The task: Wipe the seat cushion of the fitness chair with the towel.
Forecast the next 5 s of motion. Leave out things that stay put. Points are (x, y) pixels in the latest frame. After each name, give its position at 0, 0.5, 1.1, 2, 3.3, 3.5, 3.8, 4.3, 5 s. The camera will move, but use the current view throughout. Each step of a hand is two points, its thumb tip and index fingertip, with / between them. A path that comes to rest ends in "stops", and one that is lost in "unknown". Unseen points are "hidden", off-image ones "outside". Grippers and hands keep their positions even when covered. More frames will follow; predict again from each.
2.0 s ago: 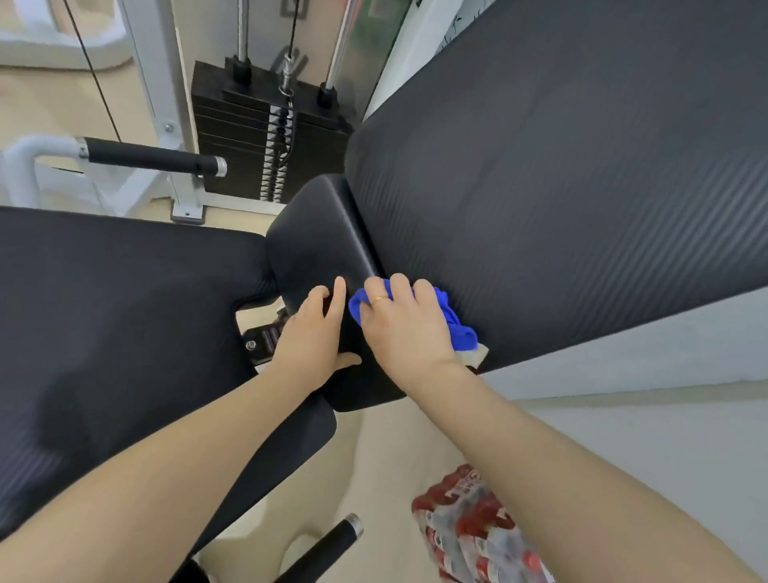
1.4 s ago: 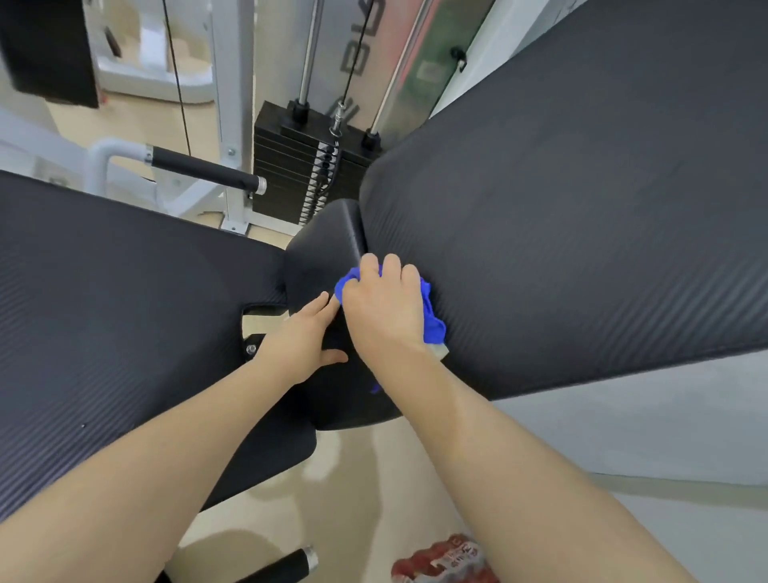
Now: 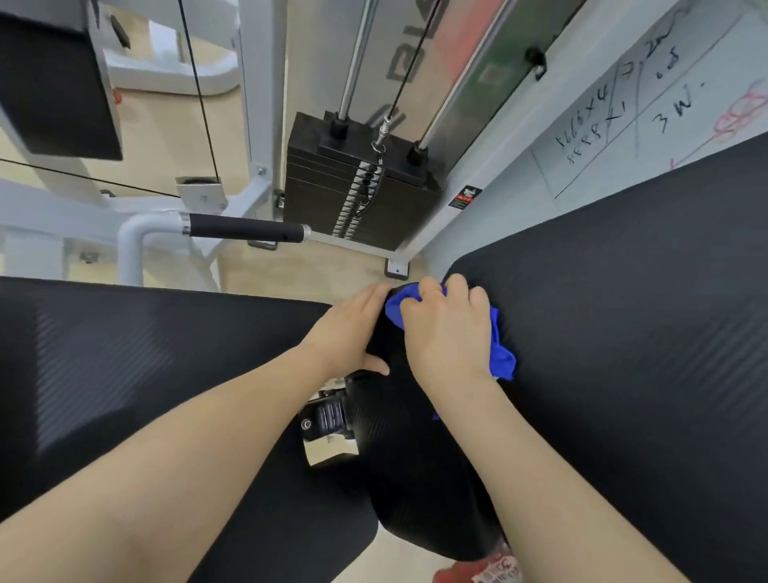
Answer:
blue towel: (454, 327) (452, 343) (476, 425) (487, 467) (454, 466) (441, 397) (415, 358) (394, 313) (379, 366)
left hand: (392, 372)/(392, 282) (392, 368)/(392, 283) (389, 370)/(391, 287) (404, 462)/(405, 374) (302, 381)/(320, 331) (263, 376)/(283, 303) (255, 376)/(281, 304) stops
right hand: (423, 330)/(424, 322) (419, 349)/(415, 342) (447, 441)/(438, 432) (438, 466)/(436, 454) (420, 466)/(410, 458) (398, 405)/(394, 403) (370, 350)/(364, 346) (346, 306)/(342, 306) (336, 380)/(336, 373)

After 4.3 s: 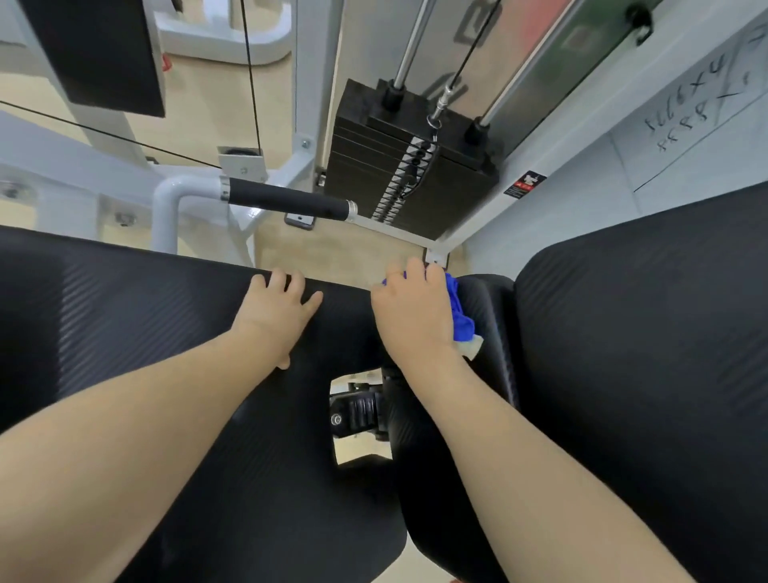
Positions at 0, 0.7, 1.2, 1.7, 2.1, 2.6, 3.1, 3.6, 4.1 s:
blue towel: (446, 307) (421, 365) (419, 310) (413, 304) (444, 275) (502, 280) (457, 397) (446, 426) (463, 496)
left hand: (285, 357)/(320, 281) (283, 355)/(318, 282) (285, 344)/(319, 283) (285, 344)/(318, 282) (286, 343)/(320, 283) (283, 346)/(319, 282) (299, 343)/(304, 302) (317, 385)/(330, 328) (306, 487)/(330, 372)
right hand: (393, 293)/(387, 293) (372, 375)/(372, 367) (392, 277)/(391, 273) (384, 283)/(382, 284) (399, 278)/(401, 279) (447, 264)/(446, 262) (399, 396)/(394, 385) (389, 425)/(387, 417) (397, 487)/(396, 473)

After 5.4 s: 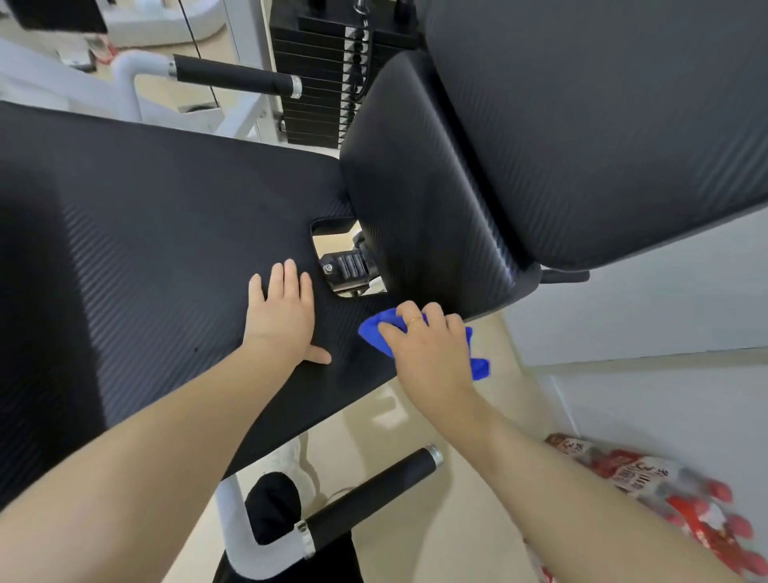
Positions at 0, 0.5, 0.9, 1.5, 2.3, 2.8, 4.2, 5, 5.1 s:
blue towel: (420, 341) (409, 338) (408, 330) (302, 198) (414, 207) (470, 152) (498, 307) (686, 232) outside
left hand: (330, 355)/(303, 266) (332, 355)/(307, 262) (304, 311)/(307, 266) (260, 250)/(240, 145) (265, 249)/(239, 141) (364, 199)/(374, 155) (472, 244)/(428, 221) (618, 149)/outside (618, 146)/outside
right hand: (418, 372)/(403, 351) (380, 333)/(380, 313) (365, 320)/(369, 309) (282, 193)/(279, 173) (363, 206)/(366, 198) (409, 141)/(411, 146) (539, 298)/(539, 284) outside outside

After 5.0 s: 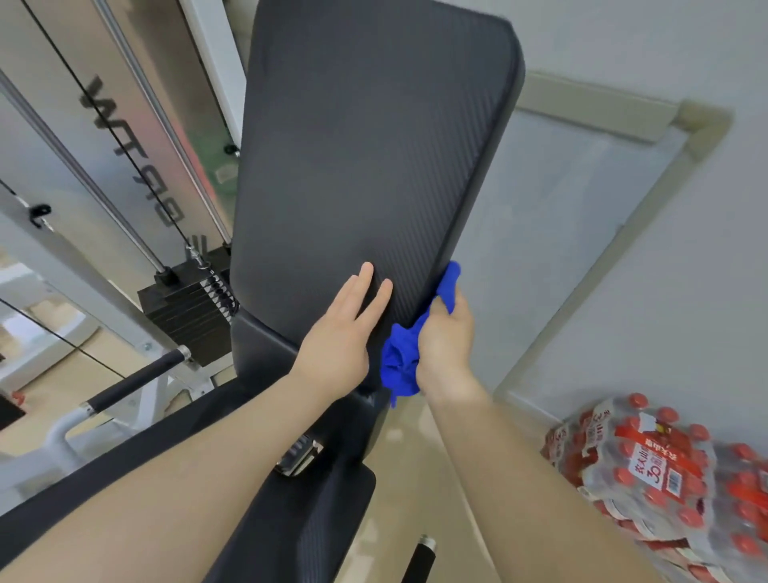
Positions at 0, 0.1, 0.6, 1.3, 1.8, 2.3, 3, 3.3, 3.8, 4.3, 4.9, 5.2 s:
blue towel: (413, 337) (424, 314) (435, 268) (496, 157) (514, 112) (510, 51) (431, 22) (349, 8) (353, 1) outside (270, 50) (251, 179)
left hand: (348, 335)/(386, 276) (347, 336)/(386, 276) (343, 329)/(384, 276) (435, 233)/(427, 108) (439, 232)/(423, 111) (446, 225)/(424, 113) (356, 80)/outside (343, 97)/(259, 13) (296, 118)/(244, 68) (270, 150)/(267, 130) (253, 243)/(256, 220) (254, 296)/(250, 271)
right hand: (437, 300)/(438, 277) (448, 268)/(453, 243) (461, 225)/(486, 198) (510, 123)/(521, 87) (521, 32)/(490, 22) outside/(470, 16) outside outside outside (247, 22)/(264, 37) (242, 100)/(251, 102) (226, 218)/(234, 221)

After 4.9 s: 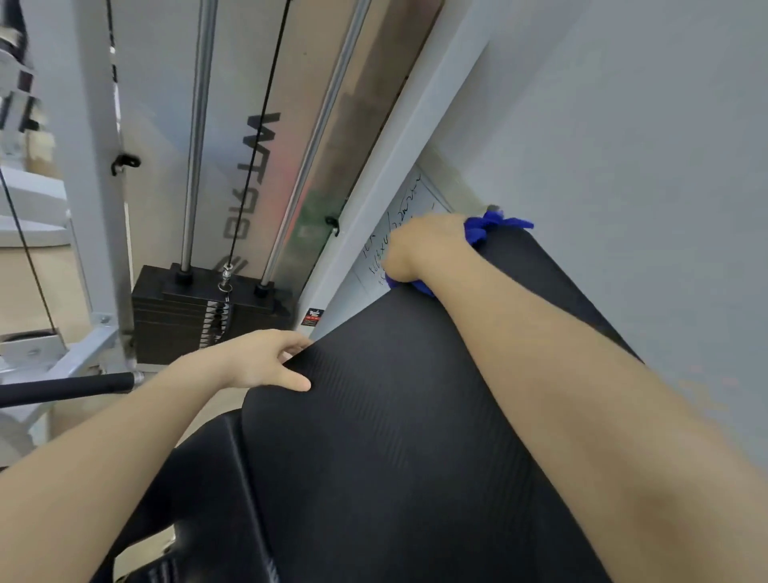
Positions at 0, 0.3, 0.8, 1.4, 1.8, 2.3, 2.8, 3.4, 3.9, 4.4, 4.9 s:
blue towel: (456, 244) (349, 315) (303, 349) (290, 355) (283, 362) (261, 386) (250, 401) (246, 400) (251, 375) (383, 347) outside
left hand: (306, 384)/(324, 356) (260, 420)/(274, 380) (250, 424)/(242, 406) (227, 445)/(230, 412) (227, 440)/(221, 413) (208, 457)/(186, 444) (189, 465)/(182, 430) (139, 502)/(130, 443) (152, 488)/(142, 429) (262, 440)/(267, 383) outside/(569, 570)
right hand: (401, 263)/(403, 259) (299, 336)/(302, 337) (248, 367)/(252, 366) (233, 382)/(240, 378) (222, 386)/(228, 380) (203, 412)/(204, 406) (185, 415)/(191, 411) (186, 423)/(192, 416) (213, 412)/(219, 401) (310, 356)/(308, 347) outside

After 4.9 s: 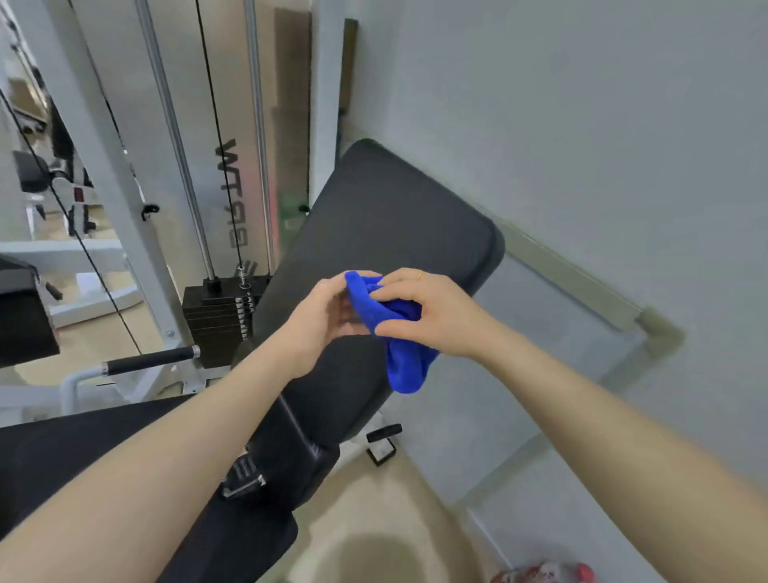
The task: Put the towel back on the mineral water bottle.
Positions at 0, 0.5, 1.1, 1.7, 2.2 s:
blue towel: (392, 333) (520, 455) outside outside outside
left hand: (359, 273)/(386, 284) (506, 386)/(535, 403) (518, 480)/(569, 524) (652, 549)/outside outside
right hand: (375, 327)/(366, 314) (560, 431)/(547, 413) (644, 565)/(649, 547) outside outside

